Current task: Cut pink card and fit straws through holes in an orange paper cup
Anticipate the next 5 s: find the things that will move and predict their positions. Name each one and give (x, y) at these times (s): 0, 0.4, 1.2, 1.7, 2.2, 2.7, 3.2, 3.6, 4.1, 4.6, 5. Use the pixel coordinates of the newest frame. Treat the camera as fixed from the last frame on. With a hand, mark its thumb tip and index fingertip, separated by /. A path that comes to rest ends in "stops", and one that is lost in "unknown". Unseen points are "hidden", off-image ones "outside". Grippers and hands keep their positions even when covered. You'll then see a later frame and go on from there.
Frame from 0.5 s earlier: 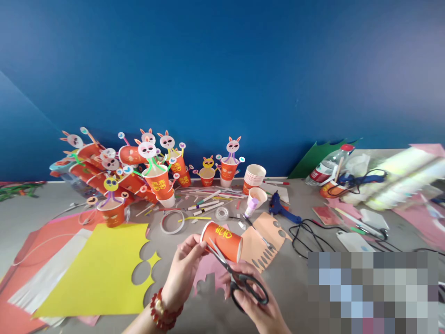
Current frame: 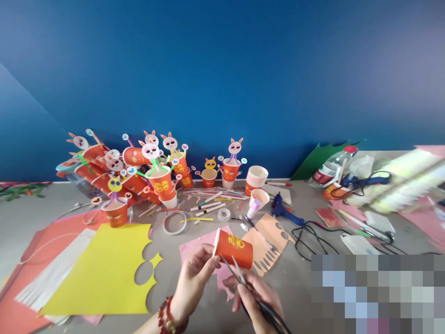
orange paper cup: (233, 249) (227, 245) (218, 241) (211, 237) (210, 236) (218, 241) (212, 239) (213, 242) (213, 242) (209, 236) (213, 241)
black-handled scissors: (252, 295) (254, 295) (252, 297) (252, 290) (248, 278) (252, 286) (253, 287) (254, 288) (253, 282) (247, 271) (252, 281)
left hand: (220, 255)/(220, 258) (217, 256)/(219, 254) (214, 259)/(222, 256) (212, 258)/(221, 252) (211, 253)/(219, 251) (213, 250)/(217, 252) (212, 255)/(219, 254) (213, 253)/(217, 255) stops
right hand: (238, 280)/(227, 273) (236, 277)/(225, 275) (236, 282)/(223, 275) (233, 276)/(221, 273) (237, 261)/(225, 263) (231, 264)/(224, 267) unknown

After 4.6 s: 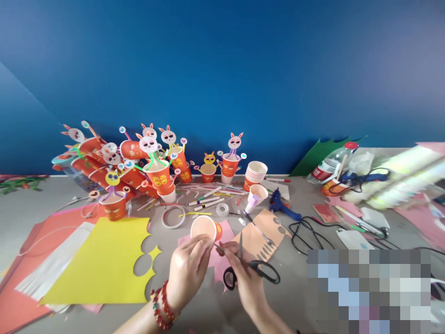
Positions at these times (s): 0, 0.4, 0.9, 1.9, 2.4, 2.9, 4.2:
orange paper cup: (207, 230) (211, 236) (212, 236) (209, 238) (212, 242) (218, 239) (210, 232)
black-handled scissors: (244, 264) (249, 273) (248, 276) (247, 281) (249, 282) (255, 272) (250, 266)
left hand: (209, 246)/(215, 246) (210, 244)/(214, 249) (210, 244)/(213, 250) (210, 246)/(212, 253) (211, 246)/(212, 255) (215, 246)/(218, 249) (210, 247)/(216, 246)
right hand: (228, 251)/(222, 255) (228, 256)/(221, 261) (229, 256)/(220, 259) (227, 259)/(220, 263) (227, 260)/(219, 265) (233, 254)/(227, 262) (225, 247)/(223, 258)

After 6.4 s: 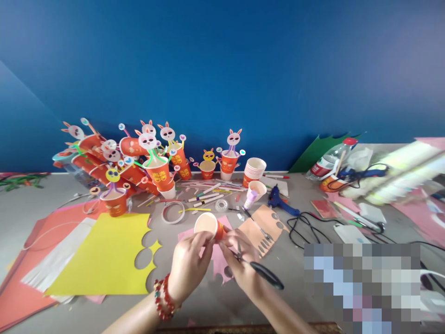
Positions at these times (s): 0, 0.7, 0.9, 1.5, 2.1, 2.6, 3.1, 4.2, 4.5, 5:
orange paper cup: (210, 229) (208, 226) (214, 231) (210, 227) (209, 224) (215, 230) (209, 224) (214, 225) (217, 227) (219, 225)
black-handled scissors: (249, 263) (247, 260) (250, 267) (248, 258) (247, 254) (252, 267) (248, 256) (248, 254) (243, 265) (243, 261)

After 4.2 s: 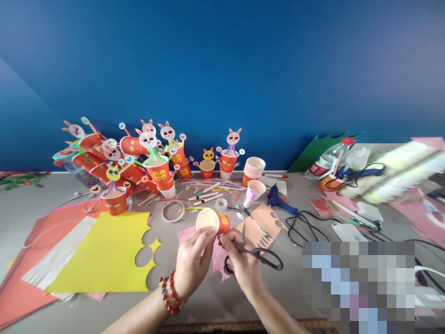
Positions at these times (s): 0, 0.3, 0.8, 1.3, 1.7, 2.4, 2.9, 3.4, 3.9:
orange paper cup: (213, 223) (216, 225) (219, 223) (220, 223) (222, 216) (217, 215) (216, 214) (215, 213) (214, 226)
black-handled scissors: (247, 251) (242, 262) (243, 258) (241, 254) (240, 262) (235, 255) (235, 253) (235, 251) (248, 266)
left hand: (211, 239)/(220, 233) (213, 239)/(219, 232) (213, 239)/(219, 233) (214, 241)/(217, 235) (212, 236)/(216, 231) (211, 234)/(210, 235) (211, 235)/(207, 236) (212, 233)/(211, 226) (211, 248)/(209, 211)
right hand: (223, 236)/(223, 247) (221, 236)/(223, 248) (225, 238)/(223, 250) (224, 243)/(218, 249) (224, 240)/(217, 244) (220, 236)/(216, 248) (220, 235)/(217, 246) (221, 234)/(218, 245) (225, 249)/(225, 259)

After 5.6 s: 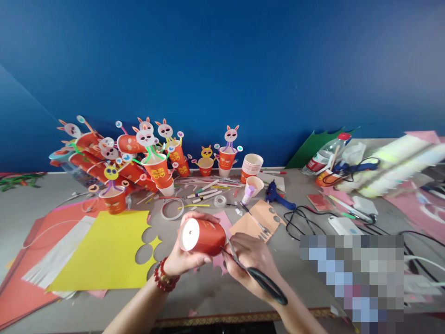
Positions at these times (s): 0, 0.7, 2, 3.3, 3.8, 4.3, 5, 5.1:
orange paper cup: hidden (202, 235) hidden (201, 237) (203, 234) (203, 238) (207, 245) (206, 244)
black-handled scissors: (249, 271) (247, 266) (243, 254) (253, 258) (252, 270) (252, 268) (251, 251) (251, 257)
right hand: (226, 249)/(230, 265) (225, 247)/(229, 264) (226, 242)/(223, 249) (233, 246)/(238, 267) (230, 245)/(233, 261) (229, 245)/(231, 260) (233, 243)/(232, 258) (233, 242)/(234, 259)

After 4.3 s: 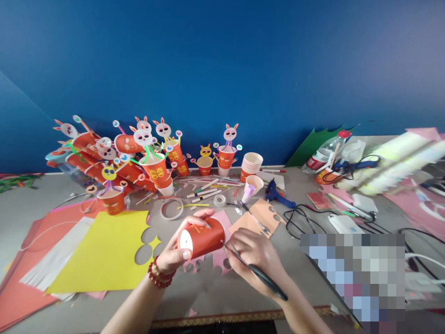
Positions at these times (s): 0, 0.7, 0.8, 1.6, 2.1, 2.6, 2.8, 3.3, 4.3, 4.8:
orange paper cup: (202, 238) (207, 246) (206, 245) (212, 249) (214, 251) (212, 252) (212, 253) (210, 248) (210, 250) (209, 242)
black-handled scissors: (252, 268) (251, 251) (251, 257) (254, 254) (253, 250) (251, 261) (251, 259) (254, 248) (251, 257) (269, 251)
left hand: (190, 257)/(205, 227) (195, 276)/(209, 238) (194, 271)/(208, 235) (213, 293)/(221, 222) (218, 289)/(223, 225) (216, 291)/(224, 227) (217, 290)/(223, 227) (210, 281)/(220, 222) (212, 283)/(223, 227) (207, 273)/(212, 215)
right hand: (229, 245)/(231, 261) (233, 243)/(232, 258) (233, 243)/(234, 259) (236, 239)/(235, 256) (237, 242)/(233, 242) (232, 242)/(236, 266) (232, 241)/(236, 265) (238, 239)/(232, 251) (232, 243)/(235, 263) (254, 241)/(243, 250)

